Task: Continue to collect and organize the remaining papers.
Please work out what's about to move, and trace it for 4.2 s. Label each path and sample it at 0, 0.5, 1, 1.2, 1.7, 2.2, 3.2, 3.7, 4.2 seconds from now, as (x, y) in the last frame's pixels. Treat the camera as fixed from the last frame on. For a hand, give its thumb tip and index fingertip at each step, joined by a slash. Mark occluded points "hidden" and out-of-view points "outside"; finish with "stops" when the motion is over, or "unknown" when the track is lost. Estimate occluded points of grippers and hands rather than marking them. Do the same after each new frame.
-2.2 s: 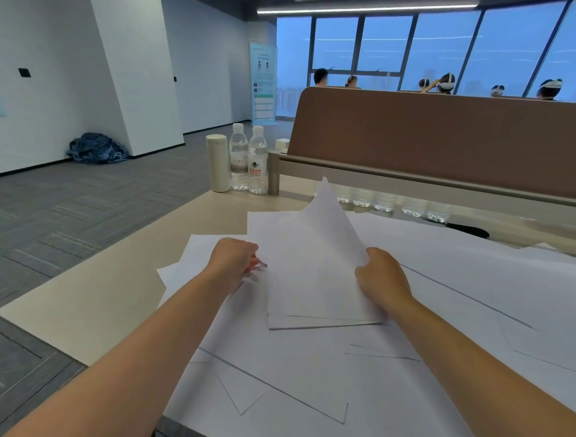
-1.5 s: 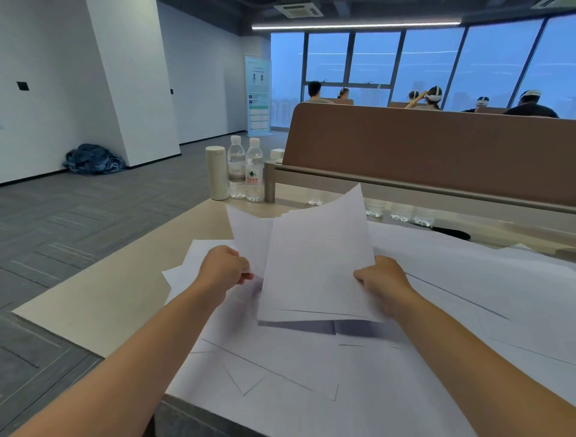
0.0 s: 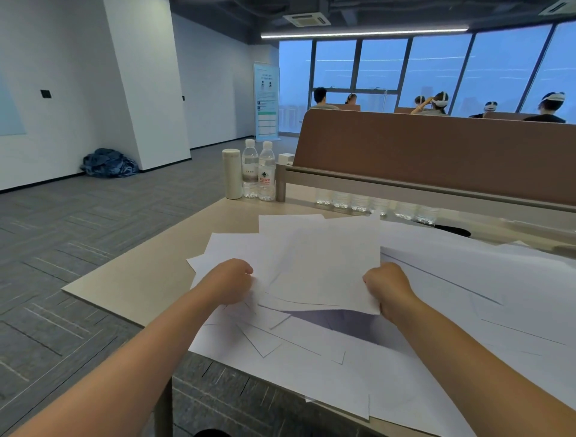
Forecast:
stack of white paper sheets: (324, 266) (315, 265) (310, 267) (309, 268) (304, 283) (302, 281) (261, 231) (274, 233) (266, 238)
left hand: (242, 274)/(251, 276) (234, 272)/(239, 268) (238, 267)/(232, 269) (237, 273)/(243, 273) (237, 276)/(240, 275) (255, 287)/(254, 284) (191, 252)/(206, 223) (226, 217)/(232, 208) (228, 207)/(231, 202)
right hand: (372, 282)/(366, 277) (363, 288)/(360, 285) (349, 289)/(346, 283) (350, 289)/(348, 285) (354, 294)/(352, 292) (348, 290)/(339, 287) (303, 234)/(303, 228) (308, 231)/(308, 231) (309, 225)/(303, 222)

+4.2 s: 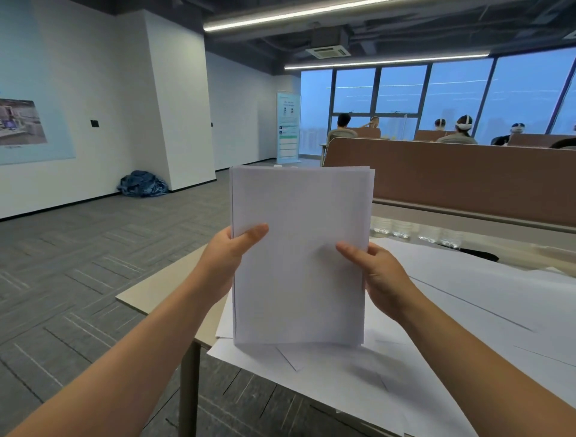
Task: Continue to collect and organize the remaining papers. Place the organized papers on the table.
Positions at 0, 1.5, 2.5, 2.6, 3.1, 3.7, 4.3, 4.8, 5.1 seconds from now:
stack of white paper sheets: (301, 256) (277, 298) (243, 300) (243, 298) (247, 291) (248, 294) (248, 315) (245, 312) (235, 307)
left hand: (269, 228)/(270, 223) (232, 287)/(232, 290) (203, 307)/(211, 290) (204, 307)/(215, 289) (206, 301)/(214, 286) (205, 301)/(216, 281) (199, 304)/(207, 303) (206, 310)/(206, 303) (191, 316)/(190, 308)
right hand: (339, 245)/(333, 242) (313, 299)/(314, 296) (271, 292)/(294, 279) (271, 292)/(295, 277) (288, 288)/(307, 284) (299, 289)/(310, 287) (295, 295)/(302, 289) (289, 303)/(296, 296) (291, 318)/(298, 317)

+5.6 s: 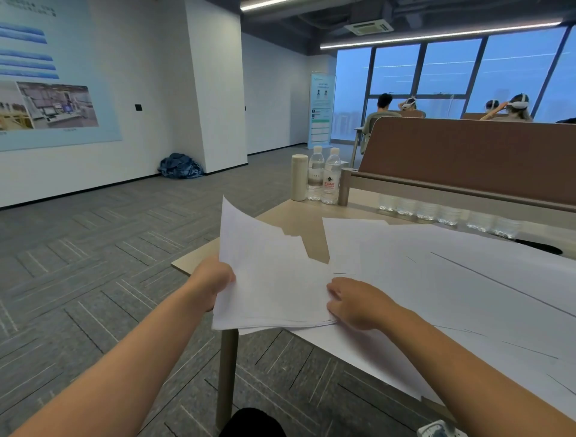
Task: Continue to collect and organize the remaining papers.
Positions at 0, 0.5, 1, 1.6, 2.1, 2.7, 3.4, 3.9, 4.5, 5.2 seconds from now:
stack of white paper sheets: (272, 279) (255, 268) (263, 286) (270, 294) (271, 292) (260, 287) (261, 288) (259, 288) (264, 280) (265, 277)
left hand: (230, 280)/(236, 266) (217, 272)/(220, 259) (226, 290)/(226, 287) (223, 306)/(235, 300) (230, 300)/(239, 287) (224, 291)/(226, 273) (223, 294)/(230, 277) (211, 287)/(223, 278) (217, 290)/(214, 297) (226, 296)/(226, 291)
right hand: (331, 298)/(333, 295) (310, 274)/(313, 264) (310, 276)/(313, 286) (324, 287)/(340, 300) (310, 286)/(324, 270) (330, 281)/(330, 285) (331, 286)/(324, 279) (333, 298)/(331, 309) (329, 297)/(333, 305) (337, 294)/(325, 300)

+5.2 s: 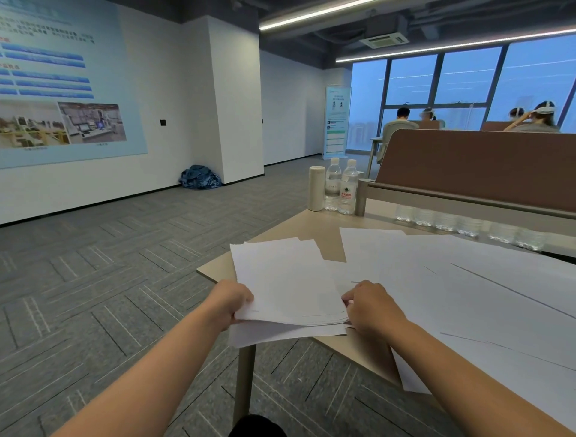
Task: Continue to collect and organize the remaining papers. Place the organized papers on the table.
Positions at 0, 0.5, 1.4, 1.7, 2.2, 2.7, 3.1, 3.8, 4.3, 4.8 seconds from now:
stack of white paper sheets: (285, 284) (276, 264) (277, 280) (269, 278) (280, 284) (286, 292) (291, 274) (418, 284) (433, 301) (423, 298)
left hand: (249, 300)/(248, 296) (232, 284)/(243, 269) (225, 285)/(230, 286) (221, 292)/(226, 291) (237, 300)/(237, 293) (244, 298)/(242, 300) (250, 292)/(258, 274) (372, 289)/(380, 287) (386, 294)/(388, 292) (374, 292)/(369, 292)
right hand: (356, 302)/(344, 308) (337, 304)/(336, 302) (334, 306)/(332, 295) (335, 302)/(334, 282) (340, 294)/(333, 277) (332, 289)/(335, 285) (341, 278)/(351, 270) (467, 296)/(458, 291) (487, 307)/(482, 309) (474, 305)/(462, 298)

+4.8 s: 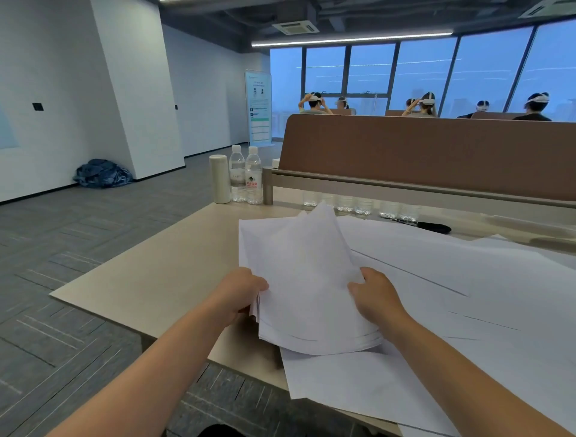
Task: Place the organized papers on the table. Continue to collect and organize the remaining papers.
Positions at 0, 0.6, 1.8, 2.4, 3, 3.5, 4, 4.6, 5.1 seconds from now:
stack of white paper sheets: (311, 284) (295, 260) (263, 290) (271, 299) (274, 296) (262, 264) (255, 270) (269, 289) (287, 283)
left hand: (263, 287)/(261, 287) (233, 258)/(237, 254) (219, 301)/(226, 291) (225, 300)/(229, 283) (230, 297)/(236, 280) (222, 274)/(229, 247) (207, 272)/(215, 255) (198, 295)/(215, 289) (199, 285)/(210, 273)
right hand: (352, 283)/(344, 279) (339, 264)/(332, 259) (310, 278)/(311, 290) (319, 266)/(335, 271) (314, 271)/(332, 272) (313, 262)/(327, 262) (301, 278)/(302, 276) (323, 286)/(320, 288) (335, 278)/(327, 271)

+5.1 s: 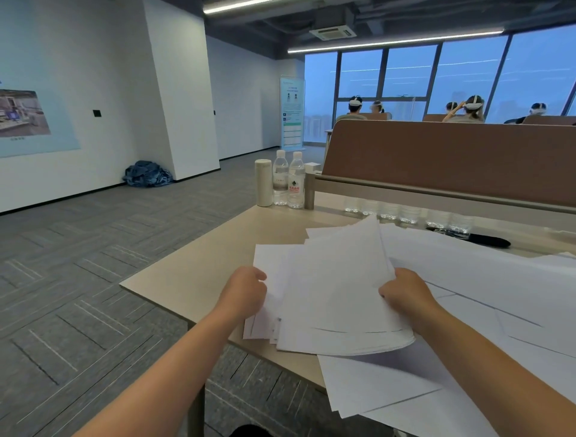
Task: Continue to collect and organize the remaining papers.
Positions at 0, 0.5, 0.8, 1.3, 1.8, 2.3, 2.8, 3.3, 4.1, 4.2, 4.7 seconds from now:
stack of white paper sheets: (337, 290) (349, 294) (349, 288) (367, 273) (353, 290) (348, 293) (347, 311) (355, 213) (344, 236) stops
left hand: (254, 285)/(263, 274) (264, 278)/(265, 280) (273, 282)/(270, 284) (266, 299)/(274, 289) (283, 308)/(299, 300) (294, 313)/(304, 305) (282, 278)/(301, 296) (299, 210)/(306, 200) (308, 195)/(308, 186) (302, 193)/(303, 185) (316, 218)/(313, 208)
right hand: (389, 288)/(380, 281) (400, 299)/(396, 292) (398, 300)/(392, 290) (414, 301)/(410, 297) (399, 322)/(395, 315) (384, 327)/(380, 316) (404, 322)/(388, 300) (406, 240)/(405, 227) (389, 206)/(382, 203) (397, 202)/(386, 197) (375, 231)/(368, 223)

